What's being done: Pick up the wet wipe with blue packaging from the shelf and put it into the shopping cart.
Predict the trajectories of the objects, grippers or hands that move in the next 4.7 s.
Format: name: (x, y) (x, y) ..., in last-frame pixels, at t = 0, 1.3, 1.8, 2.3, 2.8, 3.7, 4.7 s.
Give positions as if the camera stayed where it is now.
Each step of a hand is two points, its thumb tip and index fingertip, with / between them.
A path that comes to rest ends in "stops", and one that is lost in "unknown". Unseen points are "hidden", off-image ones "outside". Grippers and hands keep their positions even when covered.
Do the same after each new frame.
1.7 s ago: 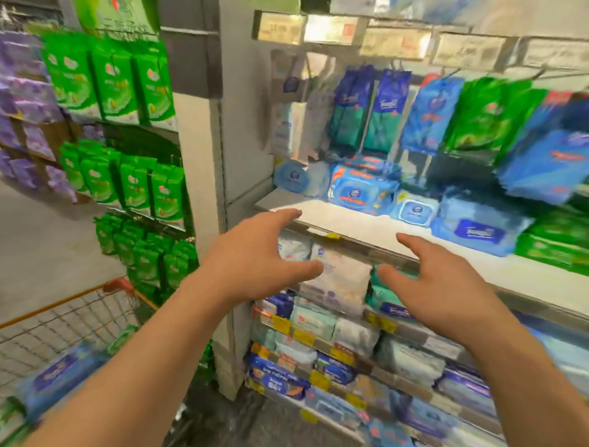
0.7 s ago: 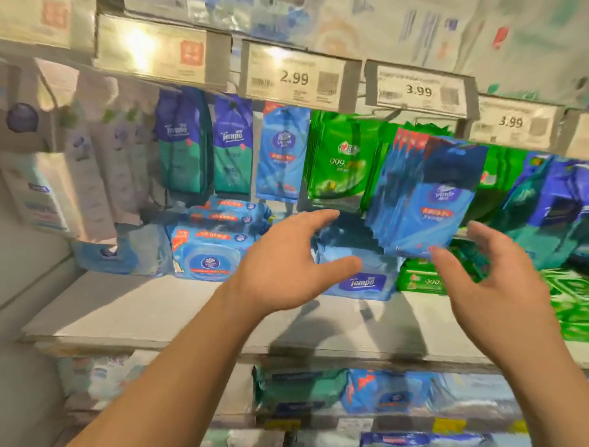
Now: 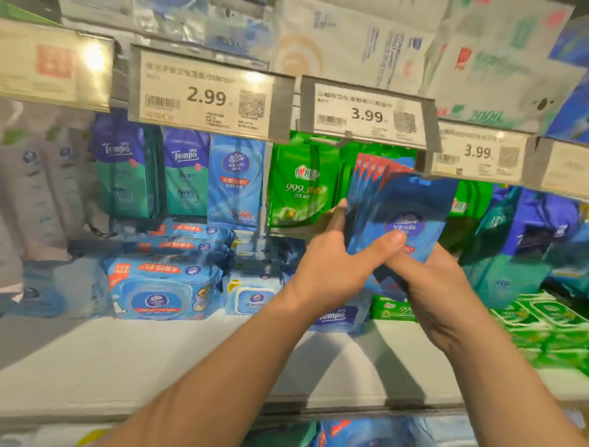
stack of blue Vinda wet wipe packs: (400, 224) (464, 318) hidden hidden hidden hidden hidden
left hand: (402, 236)/(374, 207) (506, 385)/(363, 246) unknown

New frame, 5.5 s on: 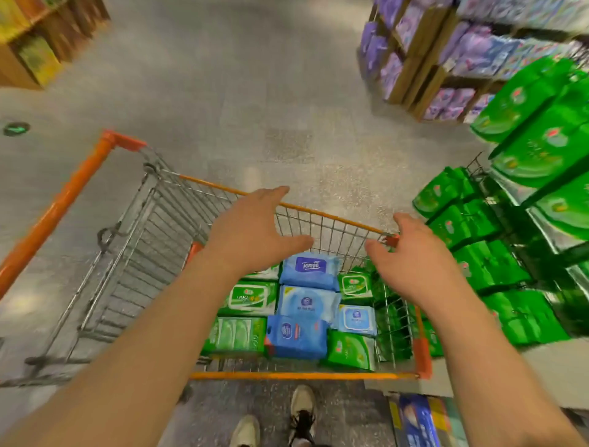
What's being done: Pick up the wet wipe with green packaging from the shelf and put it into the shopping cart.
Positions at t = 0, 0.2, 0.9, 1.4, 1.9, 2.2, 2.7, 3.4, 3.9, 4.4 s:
left hand: (313, 238)/(289, 180) (348, 251)/(330, 170) unknown
right hand: (366, 240)/(396, 214) (411, 254)/(448, 225) unknown

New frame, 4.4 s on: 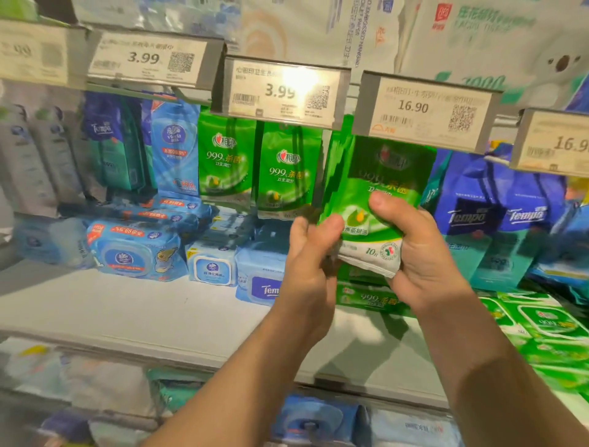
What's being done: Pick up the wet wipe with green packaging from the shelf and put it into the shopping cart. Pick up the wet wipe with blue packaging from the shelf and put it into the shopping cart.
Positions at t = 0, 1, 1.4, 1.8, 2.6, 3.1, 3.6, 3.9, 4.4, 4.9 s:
stack of green wet wipe packs: (375, 201) (418, 297) outside hidden hidden outside outside outside outside outside
left hand: (366, 225)/(350, 218) (465, 371)/(283, 184) outside unknown
right hand: (357, 206)/(347, 194) (406, 414)/(339, 284) unknown

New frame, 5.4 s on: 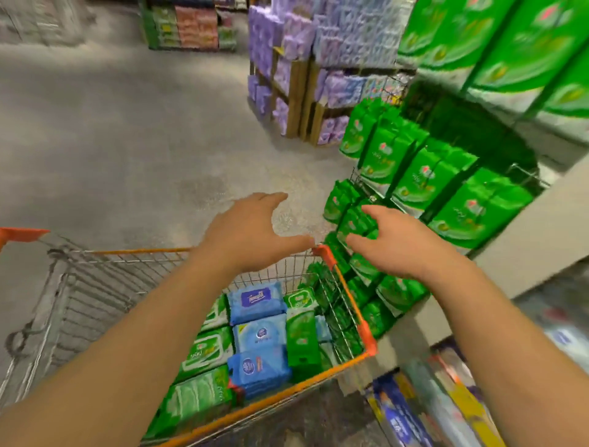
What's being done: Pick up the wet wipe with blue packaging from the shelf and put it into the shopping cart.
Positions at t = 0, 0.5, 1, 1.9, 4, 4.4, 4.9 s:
left hand: (315, 239)/(289, 188) outside/(559, 246) unknown
right hand: (344, 233)/(362, 202) outside unknown

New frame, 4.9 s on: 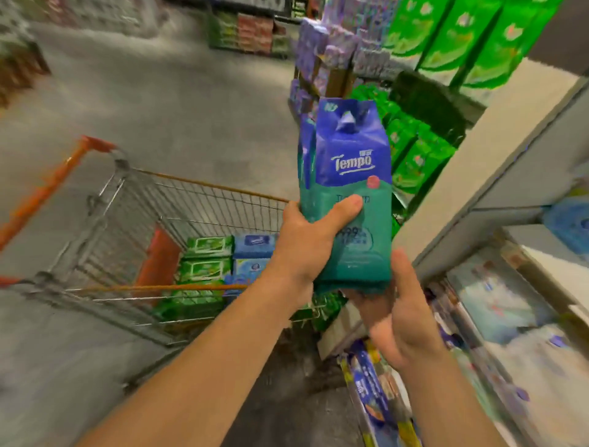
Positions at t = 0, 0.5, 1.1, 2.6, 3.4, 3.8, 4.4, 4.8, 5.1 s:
pair of blue and teal Tempo wet wipe packs: (348, 195) (261, 165) (237, 216) (198, 265) stops
left hand: (366, 205)/(333, 201) (269, 165)/(252, 176) (221, 213)/(219, 218) (235, 179)/(225, 161) (469, 274)/(484, 211) unknown
right hand: (390, 245)/(355, 232) (278, 185)/(276, 182) (251, 216)/(250, 218) (260, 180)/(272, 177) (569, 327)/outside unknown

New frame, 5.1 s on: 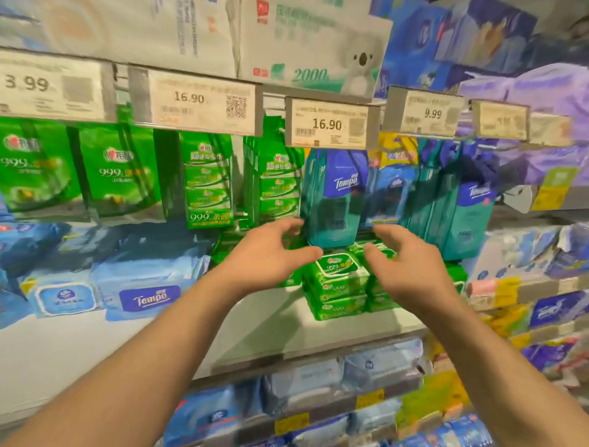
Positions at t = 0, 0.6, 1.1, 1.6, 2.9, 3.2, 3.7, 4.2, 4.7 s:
pair of blue and teal Tempo wet wipe packs: (336, 195) (342, 190) (351, 193) (416, 209) hidden hidden hidden hidden hidden
left hand: (323, 252)/(304, 220) (340, 209)/(329, 205) (355, 200)/(329, 206) (425, 258)/(369, 232) unknown
right hand: (365, 247)/(372, 226) (333, 213)/(334, 207) (345, 214)/(352, 213) (401, 258)/(382, 229) unknown

